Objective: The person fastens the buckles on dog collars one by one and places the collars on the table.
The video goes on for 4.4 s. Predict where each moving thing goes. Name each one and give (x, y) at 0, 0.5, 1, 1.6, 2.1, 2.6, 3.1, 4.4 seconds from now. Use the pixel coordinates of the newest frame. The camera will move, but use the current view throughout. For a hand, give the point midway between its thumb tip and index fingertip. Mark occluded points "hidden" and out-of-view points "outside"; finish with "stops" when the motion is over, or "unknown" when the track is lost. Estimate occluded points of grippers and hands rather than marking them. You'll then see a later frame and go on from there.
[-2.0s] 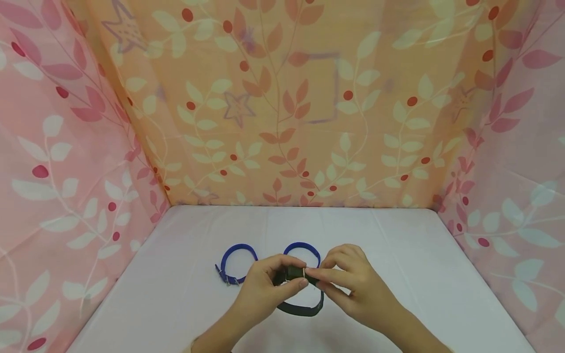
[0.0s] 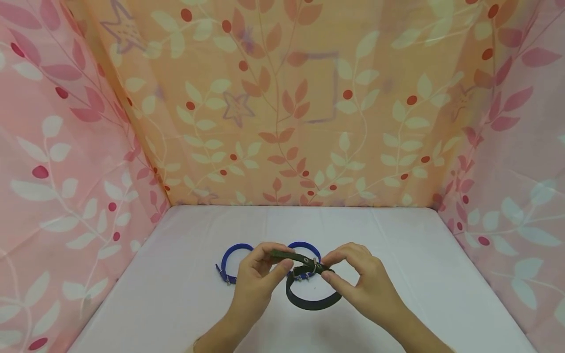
dark green dog collar: (313, 283) (313, 278) (311, 277) (306, 281) (304, 286) (305, 292) (300, 286) (298, 292)
left hand: (291, 259) (307, 273) (306, 273) (308, 277) (308, 279) (307, 276) (306, 278) (307, 281)
right hand: (322, 272) (323, 269) (321, 269) (316, 273) (315, 274) (317, 277) (319, 273) (322, 284)

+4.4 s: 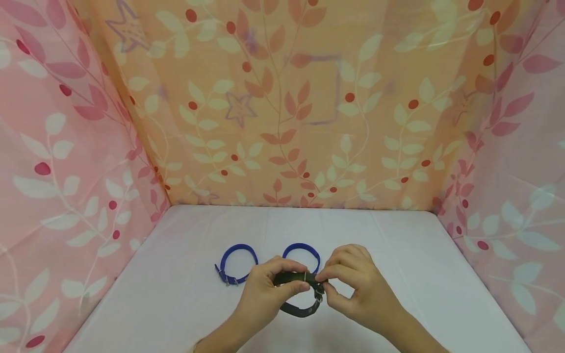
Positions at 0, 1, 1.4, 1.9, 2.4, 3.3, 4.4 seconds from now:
dark green dog collar: (298, 292) (294, 273) (302, 268) (307, 264) (311, 257) (316, 252) (325, 242)
left hand: (308, 282) (291, 266) (289, 263) (284, 259) (288, 254) (294, 254) (305, 244)
right hand: (323, 285) (316, 279) (323, 276) (329, 270) (332, 268) (334, 271) (350, 240)

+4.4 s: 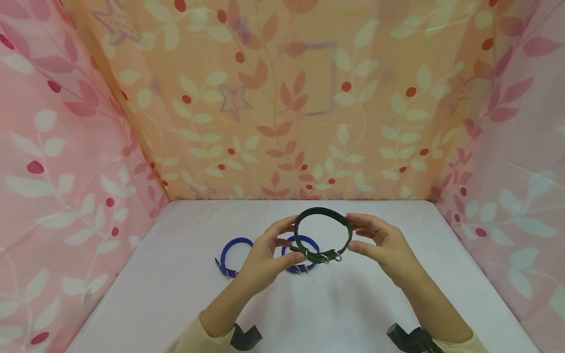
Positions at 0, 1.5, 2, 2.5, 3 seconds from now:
dark green dog collar: (322, 235) (362, 234) (366, 239) (365, 245) (363, 249)
left hand: (302, 237) (348, 234) (351, 240) (352, 246) (351, 250)
right hand: (348, 232) (382, 234) (384, 238) (382, 245) (380, 250)

